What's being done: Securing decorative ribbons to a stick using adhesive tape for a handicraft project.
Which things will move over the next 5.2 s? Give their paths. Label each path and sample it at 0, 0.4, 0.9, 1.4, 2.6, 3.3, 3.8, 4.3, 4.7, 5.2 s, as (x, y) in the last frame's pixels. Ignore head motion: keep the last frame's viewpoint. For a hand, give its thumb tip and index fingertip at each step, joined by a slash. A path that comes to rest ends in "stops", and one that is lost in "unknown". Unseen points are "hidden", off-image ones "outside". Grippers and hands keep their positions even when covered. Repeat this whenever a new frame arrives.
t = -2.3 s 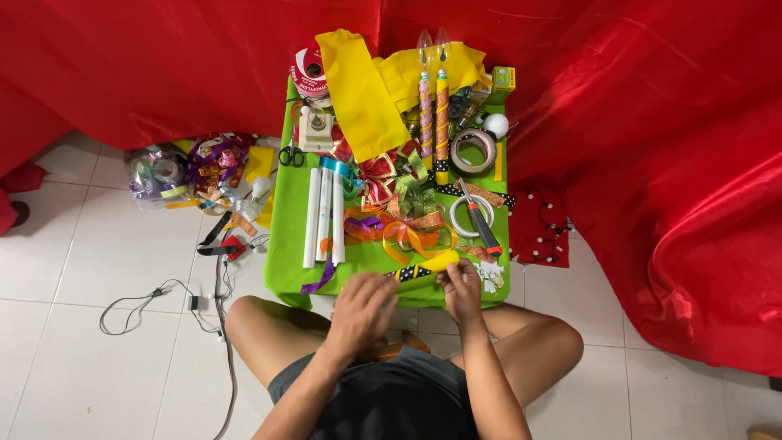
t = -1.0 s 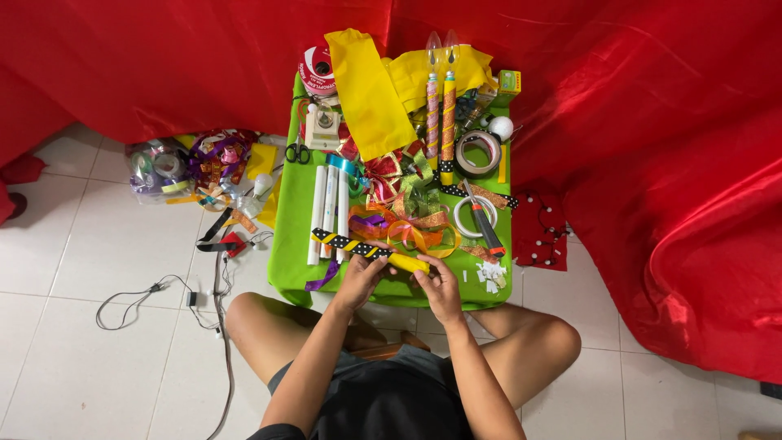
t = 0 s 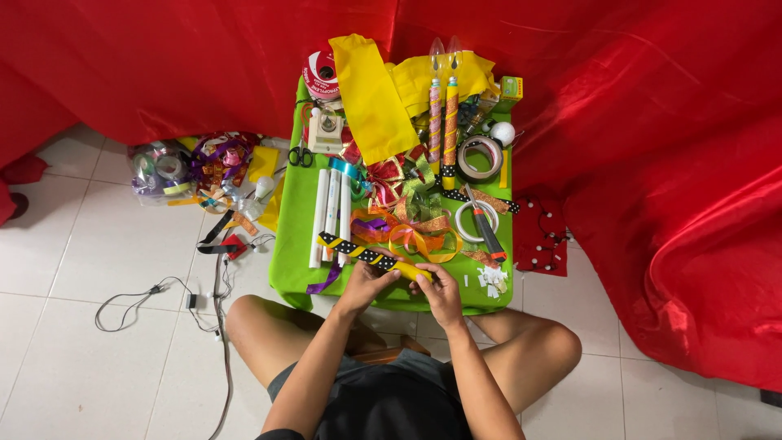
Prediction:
left hand: (404, 273)/(396, 252) (390, 263)/(385, 249) (385, 264)/(382, 255) (387, 265)/(384, 258) (388, 266)/(384, 258) (399, 271)/(395, 256) (400, 270)/(394, 256) (397, 265)/(394, 258) (391, 260)/(393, 257) (397, 263)/(396, 255)
right hand: (419, 276)/(416, 265) (425, 268)/(423, 256) (439, 258)/(441, 242) (438, 272)/(450, 248) (447, 294)/(453, 279) (411, 288)/(410, 283) (408, 268)/(408, 265) (405, 263)/(408, 259) stops

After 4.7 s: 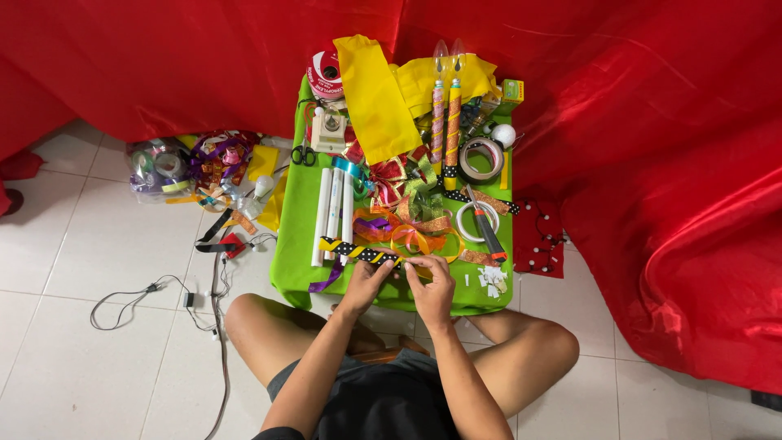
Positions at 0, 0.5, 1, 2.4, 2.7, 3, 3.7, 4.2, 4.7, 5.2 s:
yellow stick with black polka-dot ribbon: (376, 257) (377, 257) (376, 259) (379, 314) (380, 312) (380, 310) (381, 304) stops
left hand: (392, 260)/(394, 258) (398, 263)/(397, 256) (402, 269)/(395, 255) (403, 335)/(392, 315) (404, 331)/(392, 315) (404, 327)/(395, 311) (401, 321)/(394, 307) stops
right hand: (408, 264)/(411, 260) (405, 262)/(410, 260) (405, 265)/(413, 258) (413, 308)/(419, 316) (418, 309)/(424, 314) (414, 316)/(414, 314) (411, 315)/(407, 309) stops

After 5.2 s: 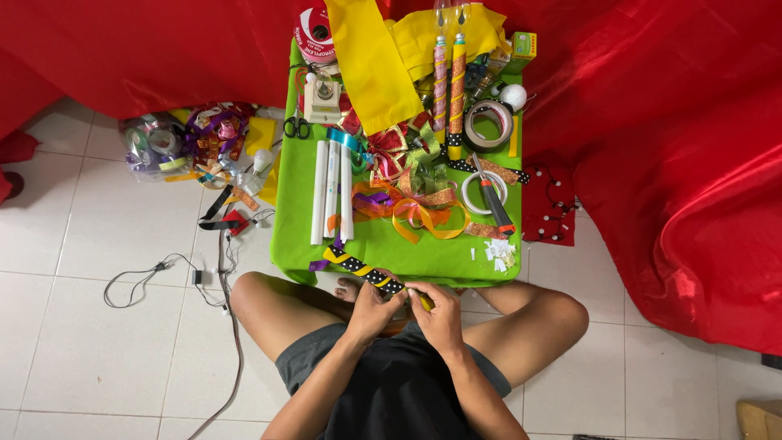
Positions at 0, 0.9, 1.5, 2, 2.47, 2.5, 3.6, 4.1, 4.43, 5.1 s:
yellow stick with black polka-dot ribbon: (378, 279) (380, 279) (379, 278) (377, 278) (377, 279) (377, 279) (374, 275) (375, 275) (377, 269) (392, 222)
sheer green ribbon piece: hidden hidden hidden hidden hidden hidden (403, 295) (402, 296) (403, 291) (397, 249)
left hand: (404, 296)/(397, 281) (407, 297)/(399, 280) (409, 297)/(401, 280) (406, 294)/(399, 281) (403, 292)/(397, 280) (403, 291)/(397, 280) (405, 285)/(391, 277) (403, 283)/(390, 277) (403, 278)/(393, 270) (392, 264)/(383, 241)
right hand: (412, 292)/(405, 283) (414, 289)/(409, 284) (413, 288)/(407, 282) (411, 289)/(405, 283) (409, 289)/(402, 281) (409, 289)/(402, 281) (396, 304)/(399, 279) (402, 299)/(399, 279) (406, 300)/(405, 278) (398, 261)/(403, 243)

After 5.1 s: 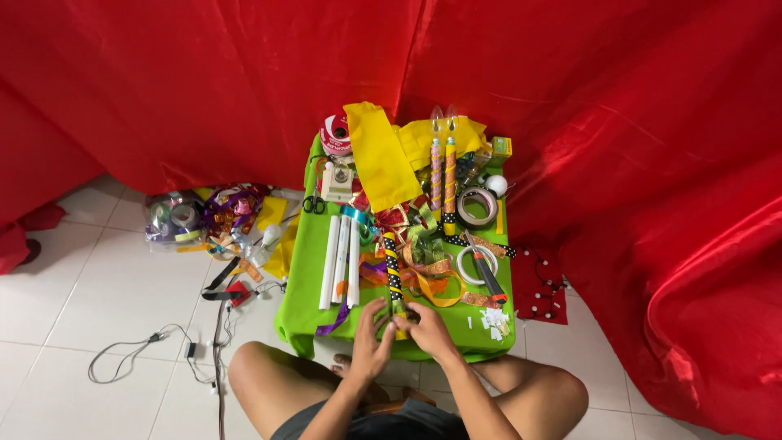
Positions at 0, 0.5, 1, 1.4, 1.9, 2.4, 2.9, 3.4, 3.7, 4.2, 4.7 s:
yellow stick with pink ribbon: (436, 185) (436, 185) (440, 167) (460, 164) (448, 370) (483, 369) (492, 351) (461, 334) (447, 332) (434, 338) (439, 337)
clear candle-shaped light bulb: (436, 122) (436, 122) (436, 122) (471, 109) (445, 307) (424, 299) (380, 263) (384, 288) (394, 311) (405, 339) (407, 338)
left hand: (394, 324)/(386, 301) (392, 322)/(390, 313) (399, 322)/(397, 319) (400, 321)/(398, 319) (414, 324)/(419, 309) (421, 314)/(422, 301) (372, 264)/(370, 249) (389, 303)/(373, 286) (400, 315)/(388, 296) (396, 355)/(397, 337) (397, 352)/(395, 338)
right hand: (398, 323)/(403, 306) (436, 227)/(438, 216) (437, 174)/(448, 177) (455, 164)/(464, 161) (439, 368)/(427, 348) (447, 353)/(435, 350) (457, 343)/(448, 338) (445, 326)/(442, 318) (436, 316)/(438, 309) (422, 330)/(433, 321) (425, 328)/(427, 331)

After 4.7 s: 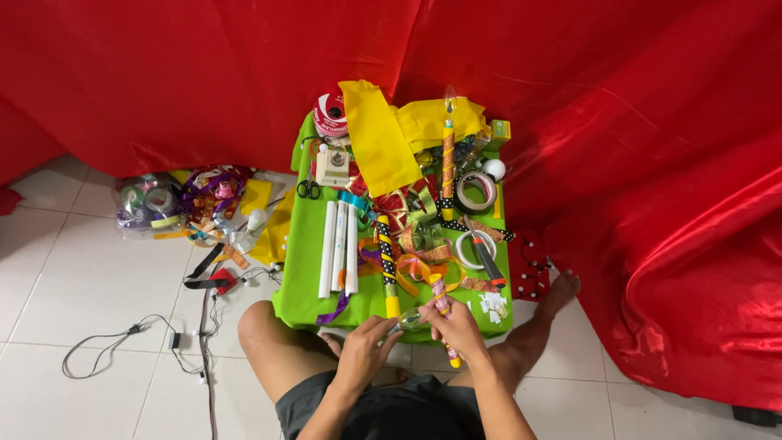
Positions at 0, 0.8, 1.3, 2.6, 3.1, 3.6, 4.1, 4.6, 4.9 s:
yellow stick with pink ribbon: (446, 321) (448, 305) (453, 292) (479, 322) (464, 328) (417, 314) (402, 302) (402, 304) (394, 300)
clear candle-shaped light bulb: (409, 321) (416, 319) (418, 306) (445, 245) (449, 235) stops
left hand: (398, 336)/(396, 322) (398, 327)/(402, 331) (398, 324)/(404, 323) (434, 259)/(435, 250) (421, 317)/(423, 308) (414, 323)/(412, 309) (393, 306)/(393, 296) (394, 307)/(391, 295) (380, 299)/(380, 289)
right hand: (424, 311)/(425, 313) (434, 325)/(430, 309) (434, 310)/(436, 297) (464, 313)/(464, 307) (447, 323)/(447, 306) (416, 334)/(414, 293) (421, 320)/(415, 304) (420, 323)/(416, 304) (421, 327)/(417, 302)

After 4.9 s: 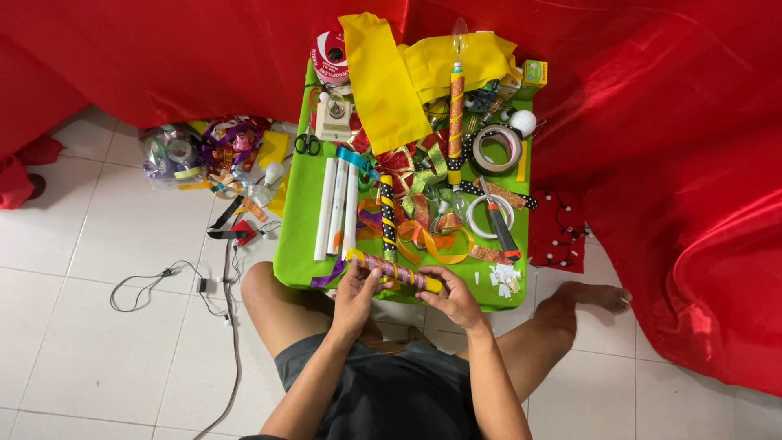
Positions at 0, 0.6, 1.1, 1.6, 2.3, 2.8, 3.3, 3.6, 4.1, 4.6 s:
left hand: (378, 270)/(380, 260) (376, 272)/(378, 255) (361, 262)/(352, 247) (356, 262)/(354, 253) (357, 262)/(355, 251) (360, 261)/(356, 252) (359, 259)/(354, 252) (359, 260)/(355, 253) (358, 260)/(355, 251) (363, 265)/(361, 257)
right hand: (423, 301)/(421, 274) (429, 288)/(418, 272) (428, 279)/(422, 265) (425, 282)/(422, 265) (425, 281)/(422, 266) (420, 289)/(423, 269) (420, 286)/(421, 270) (421, 285)/(422, 270) (423, 283)/(420, 274) (433, 274)/(420, 279)

